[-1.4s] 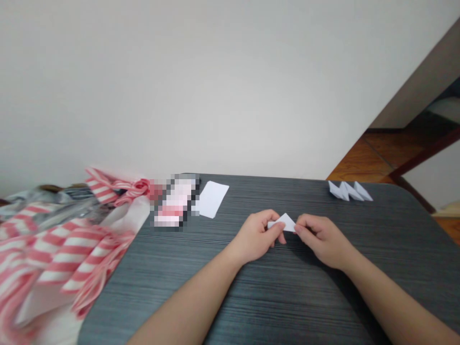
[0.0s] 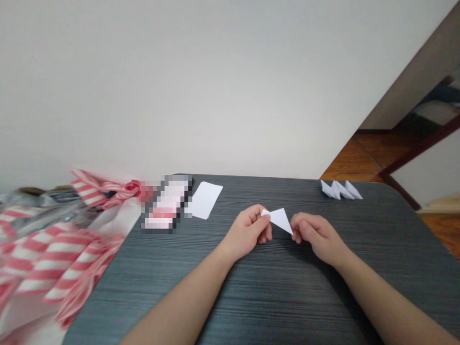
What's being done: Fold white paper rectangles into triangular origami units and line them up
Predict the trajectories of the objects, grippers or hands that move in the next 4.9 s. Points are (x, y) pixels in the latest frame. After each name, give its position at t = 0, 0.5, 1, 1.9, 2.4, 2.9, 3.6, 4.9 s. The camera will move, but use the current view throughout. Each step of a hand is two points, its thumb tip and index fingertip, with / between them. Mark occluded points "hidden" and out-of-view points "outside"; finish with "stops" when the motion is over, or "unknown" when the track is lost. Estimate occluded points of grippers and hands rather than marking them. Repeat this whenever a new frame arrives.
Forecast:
folded white origami paper: (280, 219) (285, 232) (285, 227) (281, 215) (284, 220) stops
left hand: (273, 215)/(268, 224) (281, 224)/(281, 230) (271, 230)/(282, 225) (274, 217)/(276, 219) (277, 223)/(283, 217) (279, 227)/(282, 223) (277, 223)/(280, 224) (279, 226)/(286, 229)
right hand: (294, 224)/(293, 239) (293, 225)/(289, 227) (291, 223)/(285, 221) (288, 223)/(284, 215) (290, 224)/(285, 219) (290, 224)/(290, 215) (292, 221)/(287, 221) (290, 221)/(287, 222)

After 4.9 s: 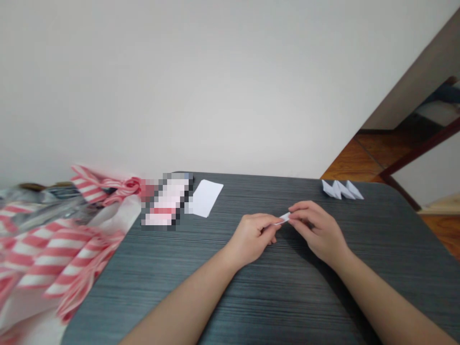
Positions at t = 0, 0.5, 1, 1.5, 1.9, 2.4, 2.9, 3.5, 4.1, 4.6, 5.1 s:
folded white origami paper: (284, 218) (283, 220) (283, 220) (283, 220) (283, 219) (282, 220) (283, 220) (281, 221) (278, 225) (277, 228) (275, 230)
left hand: (281, 225)/(288, 229) (279, 223)/(287, 228) (281, 224)/(288, 229) (280, 224)/(287, 227) (279, 223)/(286, 227) (281, 224)/(287, 226) (280, 224)/(287, 228) (281, 224)/(286, 228) (284, 228)/(286, 232) (283, 228)/(285, 238) (284, 227)/(284, 238)
right hand: (292, 221)/(289, 222) (290, 225)/(284, 224) (290, 224)/(285, 225) (290, 222)/(287, 224) (292, 220)/(289, 224) (291, 221)/(288, 223) (293, 220)/(291, 224) (287, 224)/(287, 226) (286, 227)/(286, 233) (289, 226)/(285, 231) (293, 230)/(284, 235)

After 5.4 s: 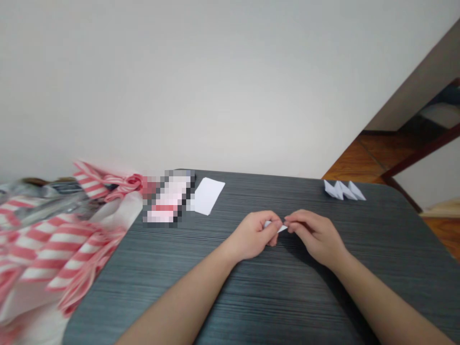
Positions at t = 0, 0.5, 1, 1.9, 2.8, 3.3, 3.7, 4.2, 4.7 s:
folded white origami paper: (277, 227) (276, 228) (275, 227) (283, 211) (284, 213) (283, 214) (283, 215) (282, 222) (284, 224)
left hand: (282, 223)/(281, 236) (282, 228)/(282, 239) (283, 227)/(282, 234) (275, 212)/(273, 222) (277, 214)/(275, 225) (276, 216)/(275, 228) (278, 217)/(276, 230) (285, 232)/(287, 214) (286, 232)/(288, 220)
right hand: (291, 224)/(285, 226) (286, 229)/(292, 243) (285, 228)/(290, 240) (296, 218)/(299, 230) stops

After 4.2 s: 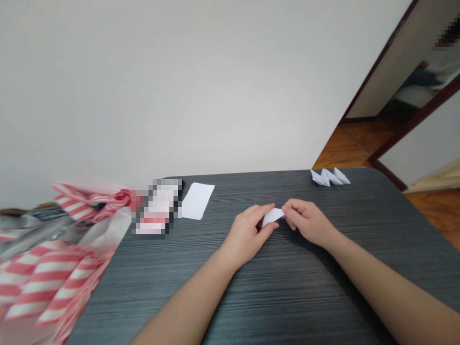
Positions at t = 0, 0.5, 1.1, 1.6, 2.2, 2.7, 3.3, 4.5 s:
left hand: (276, 225)/(276, 207) (276, 225)/(277, 213) (274, 221)/(278, 216) (274, 219)/(272, 214) (274, 219)/(272, 214) (275, 221)/(273, 217) (274, 222)/(272, 219) (273, 215)/(270, 218)
right hand: (282, 209)/(290, 223) (283, 209)/(289, 224) (278, 217)/(280, 222) (275, 222)/(278, 222) (277, 221)/(276, 213) (278, 220)/(272, 213) (277, 221)/(271, 212) (273, 220)/(275, 225)

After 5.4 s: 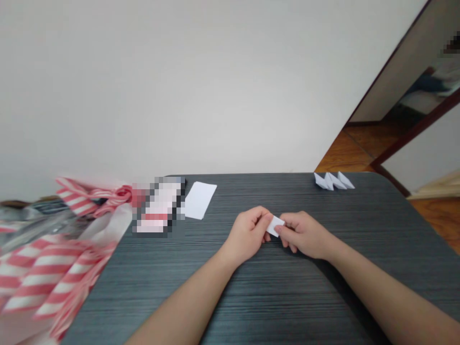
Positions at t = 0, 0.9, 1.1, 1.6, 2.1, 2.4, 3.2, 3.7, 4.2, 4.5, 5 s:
left hand: (274, 216)/(274, 227) (273, 216)/(269, 234) (273, 217)/(269, 235) (274, 218)/(271, 232) (272, 216)/(273, 230) (273, 215)/(275, 233) (276, 224)/(272, 222) (275, 220)/(272, 223) (274, 220)/(274, 217) (273, 219)/(276, 217) (275, 218)/(274, 221)
right hand: (276, 229)/(282, 243) (277, 223)/(283, 237) (278, 219)/(285, 239) (277, 221)/(284, 242) (278, 230)/(275, 228) (280, 222)/(279, 228) (285, 216)/(285, 223) (284, 216)/(283, 222) stops

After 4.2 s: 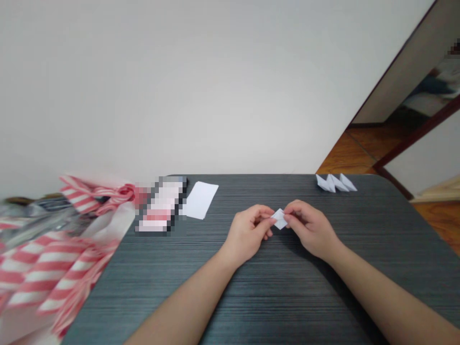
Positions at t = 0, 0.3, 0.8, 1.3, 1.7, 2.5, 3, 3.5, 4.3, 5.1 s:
left hand: (276, 221)/(276, 217) (275, 219)/(278, 217) (277, 219)/(276, 222) (277, 219)/(277, 227) (278, 218)/(277, 225) (273, 217)/(273, 229) (280, 222)/(277, 233) (277, 220)/(274, 234) (278, 222)/(273, 235) (272, 215)/(270, 229)
right hand: (285, 217)/(284, 218) (287, 216)/(286, 220) (286, 217)/(285, 219) (285, 216)/(283, 212) (285, 216)/(287, 228) (287, 215)/(288, 227) (281, 222)/(286, 232) (282, 221)/(288, 232) (282, 223)/(288, 234) (284, 219)/(288, 228)

